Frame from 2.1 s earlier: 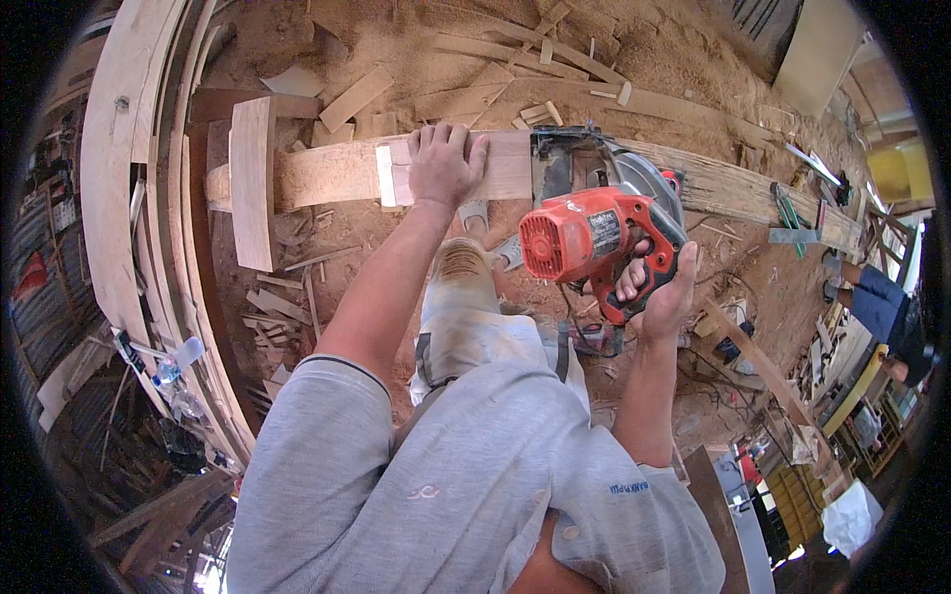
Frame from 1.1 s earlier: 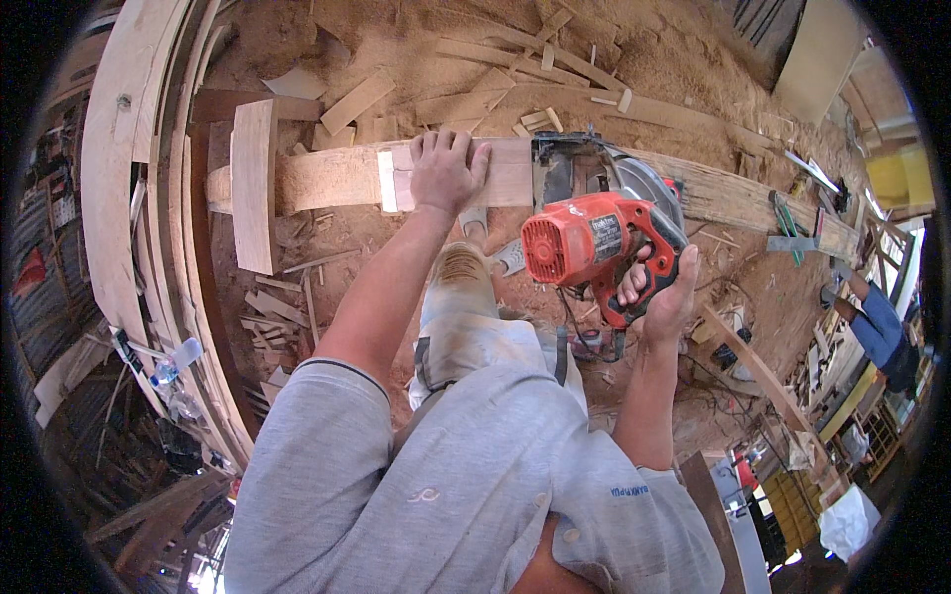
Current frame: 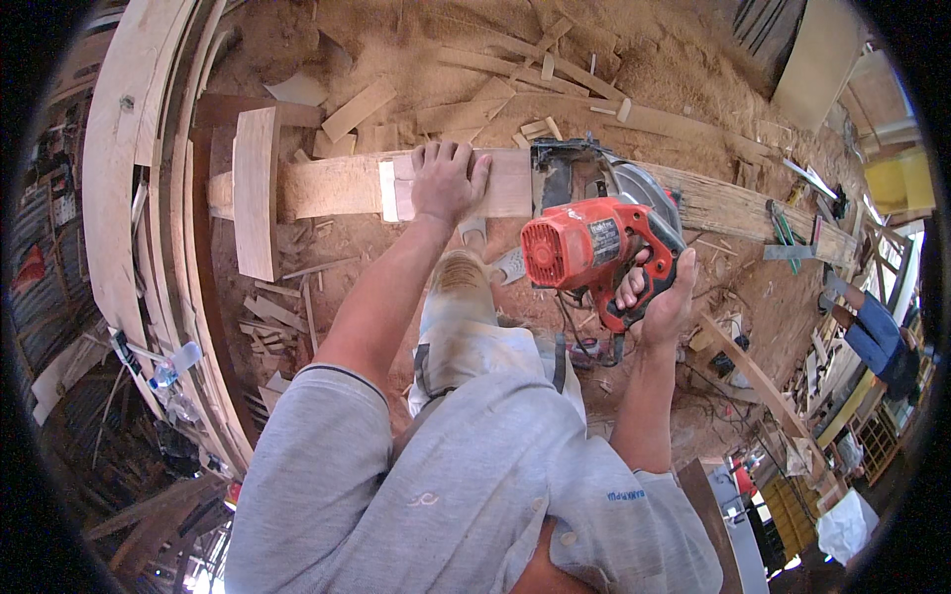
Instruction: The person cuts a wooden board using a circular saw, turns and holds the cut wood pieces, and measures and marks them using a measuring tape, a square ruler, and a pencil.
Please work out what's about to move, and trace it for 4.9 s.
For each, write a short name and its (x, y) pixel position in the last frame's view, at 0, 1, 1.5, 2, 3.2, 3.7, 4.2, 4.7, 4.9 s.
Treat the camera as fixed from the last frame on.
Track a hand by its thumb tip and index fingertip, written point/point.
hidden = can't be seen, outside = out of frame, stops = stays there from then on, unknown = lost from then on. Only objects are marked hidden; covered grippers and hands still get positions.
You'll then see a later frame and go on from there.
pinkish sawn wooden board: (490, 183) (490, 184) (490, 184) (489, 185) (487, 200) (488, 200) (488, 205) stops
left hand: (486, 161)/(468, 157) (485, 162)/(468, 156) (486, 162)/(469, 154) (485, 164)/(468, 157) (484, 182)/(466, 172) (482, 180)/(465, 172) (483, 186)/(465, 175) stops

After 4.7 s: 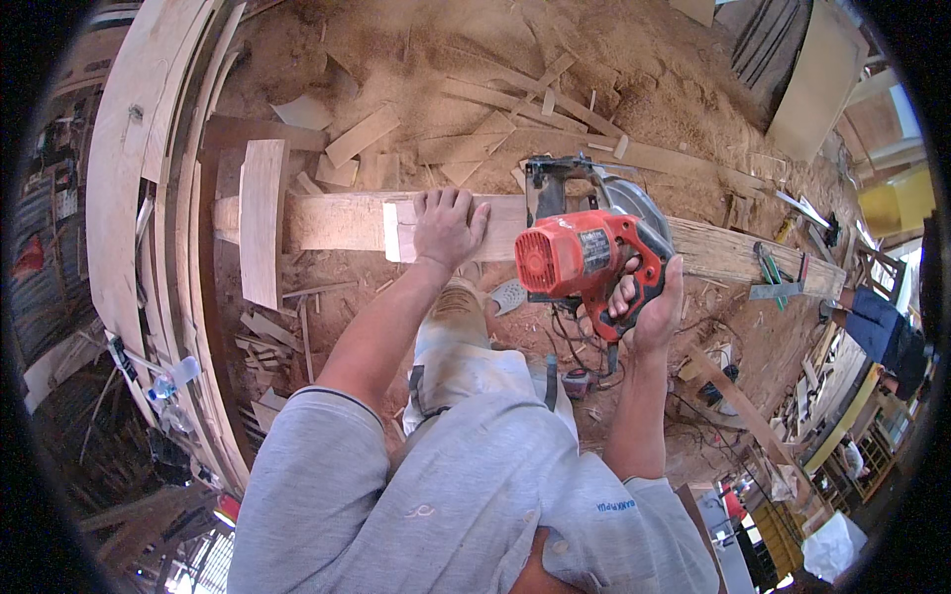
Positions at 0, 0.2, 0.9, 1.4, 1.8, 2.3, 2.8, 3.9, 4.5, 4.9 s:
red circular saw: (594, 244) (595, 242) (594, 237) (595, 233) (595, 233) (593, 243) (594, 249) (694, 353) (740, 309) (772, 227)
pinkish sawn wooden board: (489, 227) (489, 228) (487, 236) (486, 239) (485, 241) (487, 224) (490, 204) (503, 192) (452, 192) (550, 214)
right hand: (684, 259)/(634, 263) (683, 257)/(634, 263) (685, 254)/(636, 260) (688, 248)/(633, 249) (690, 251)/(630, 248) (684, 259)/(628, 260) (679, 261)/(625, 264) (735, 402)/(716, 379) (747, 330)/(754, 319) (737, 246)/(752, 227)

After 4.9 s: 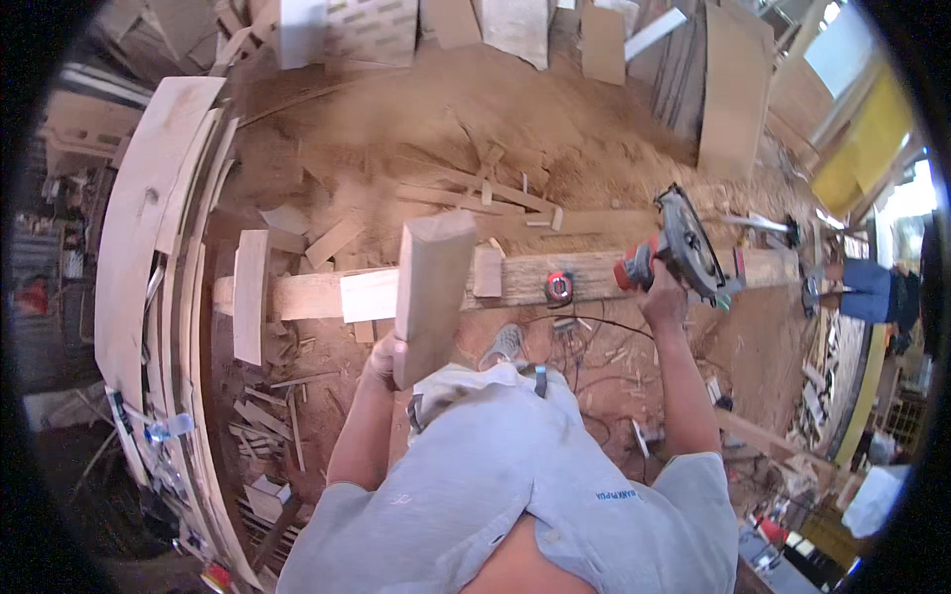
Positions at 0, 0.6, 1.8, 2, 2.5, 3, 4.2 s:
red circular saw: (678, 255) (659, 278) stops
pinkish sawn wooden board: (432, 294) (461, 285) (472, 262) (469, 267) (469, 325) (334, 324) (304, 297)
pale cream wooden board: (377, 294) (377, 294) (377, 294) (377, 294) (377, 294) (377, 294) (340, 301)
left hand: (406, 346)/(449, 312) (422, 355)/(486, 300) (471, 340)/(415, 275) (466, 342)/(411, 280) (438, 379)/(404, 318) (334, 366)/(303, 318) (323, 323)/(285, 303)
right hand: (643, 285)/(655, 262) (619, 296)/(616, 284) (600, 331)/(626, 304) (587, 336)/(603, 310) (520, 296)/(520, 285) (499, 298)/(500, 306) (428, 322)/(435, 293)

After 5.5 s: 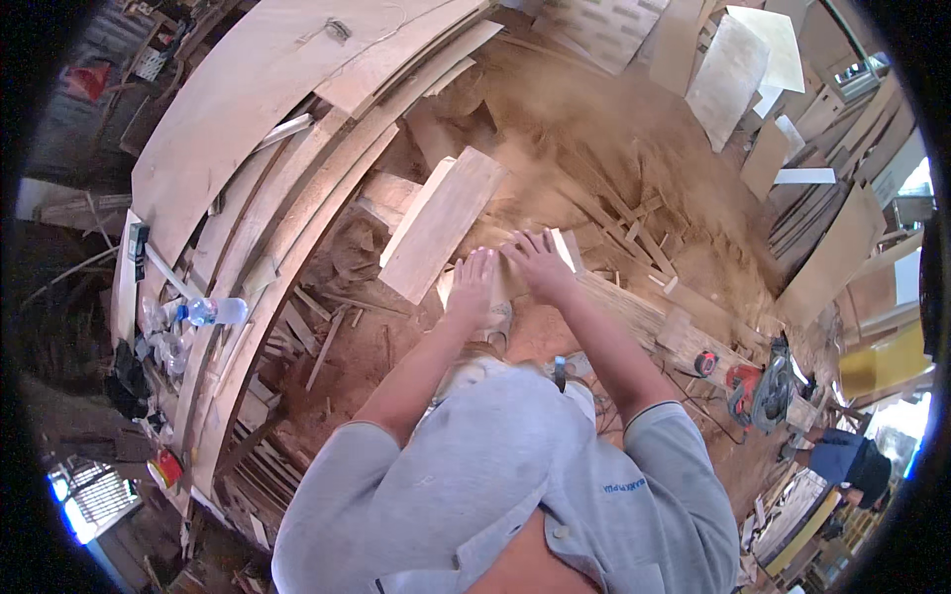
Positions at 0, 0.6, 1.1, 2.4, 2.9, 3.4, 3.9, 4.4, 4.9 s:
pale cream wooden board: (535, 264) (510, 289) (564, 293) (564, 298) (719, 440) stops
pinkish-brown wooden plank: (441, 224) (441, 224) (441, 224) (451, 215) (587, 249) (676, 264) (718, 292) (723, 334) (717, 323)
left hand: (500, 313)/(492, 251) (525, 313)/(530, 262) (499, 288)/(488, 282) (452, 257)/(418, 214) (548, 276)/(568, 256) (661, 283)/(664, 263) (694, 260)/(709, 256) (761, 307)/(754, 321) (770, 331)/(760, 338)
right hand: (528, 276)/(510, 245) (568, 280)/(561, 261) (616, 306)/(620, 304) (603, 310)/(627, 305) (597, 313)/(593, 291) (663, 369)/(666, 336) (705, 406)/(718, 370) (697, 430)/(737, 373) (718, 397)/(731, 367)

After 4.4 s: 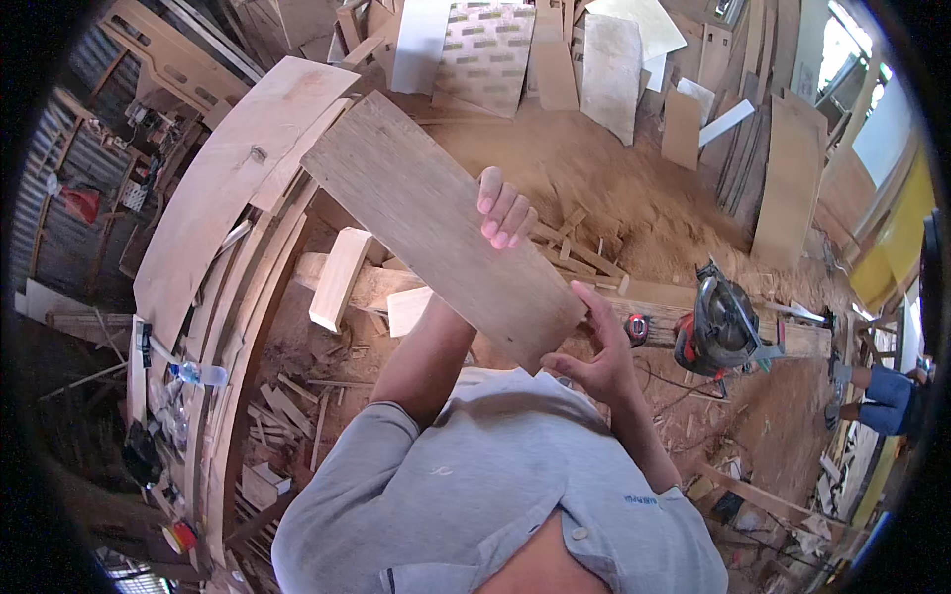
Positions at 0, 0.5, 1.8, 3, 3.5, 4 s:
pinkish-brown wooden plank: (443, 233) (446, 229) (517, 236) (525, 240) (539, 221) (508, 249)
left hand: (474, 194)/(479, 210) (493, 206)/(489, 219) (478, 202)/(538, 200) (473, 201)/(530, 201) (490, 192)/(510, 198) (433, 233)/(450, 227)
right hand: (544, 362)/(574, 289) (574, 326)/(580, 291) (542, 277)/(561, 255) (556, 281)/(575, 262) (562, 287)/(583, 282) (589, 286)/(585, 280)

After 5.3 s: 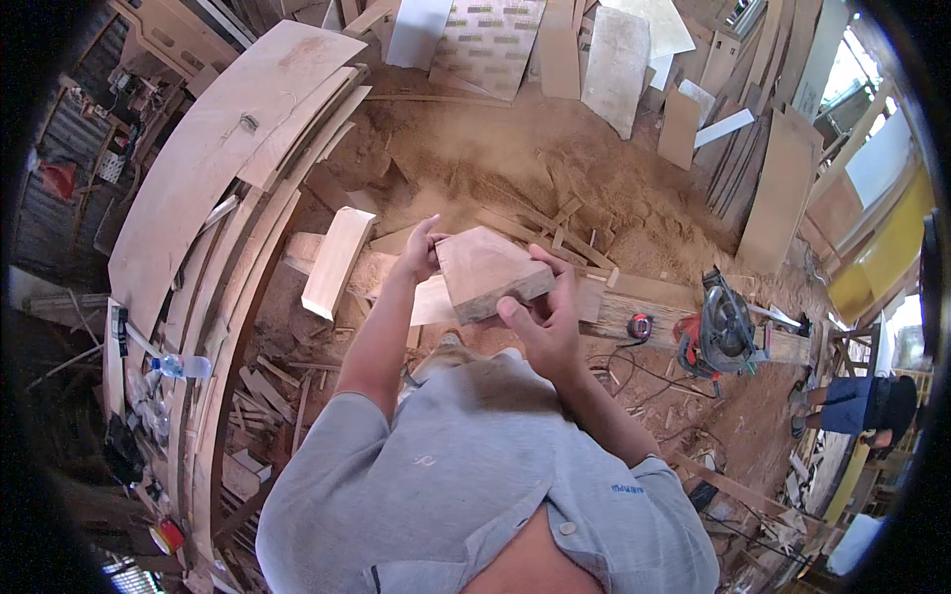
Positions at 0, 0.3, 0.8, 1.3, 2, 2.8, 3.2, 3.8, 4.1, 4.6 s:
pinkish-brown wooden plank: (487, 270) (501, 278) (508, 277) (492, 266) (462, 275) (460, 295) (490, 291) (503, 299) stops
left hand: (433, 216)/(457, 239) (452, 217)/(474, 240) (457, 217)/(478, 240) (407, 251)/(404, 244) (378, 269)/(386, 270) (402, 310)/(376, 317) (474, 302)/(457, 269) (548, 334)/(545, 312) (532, 350)/(526, 329) (542, 352)/(534, 329)
right hand: (505, 302)/(533, 250) (510, 312)/(538, 260) (520, 308)/(548, 259) (564, 291)/(584, 266) (558, 277)/(556, 271) (522, 282)/(524, 272) (646, 325)/(637, 314) (746, 346)/(746, 342) (737, 341)/(738, 336) (735, 343)/(743, 364)

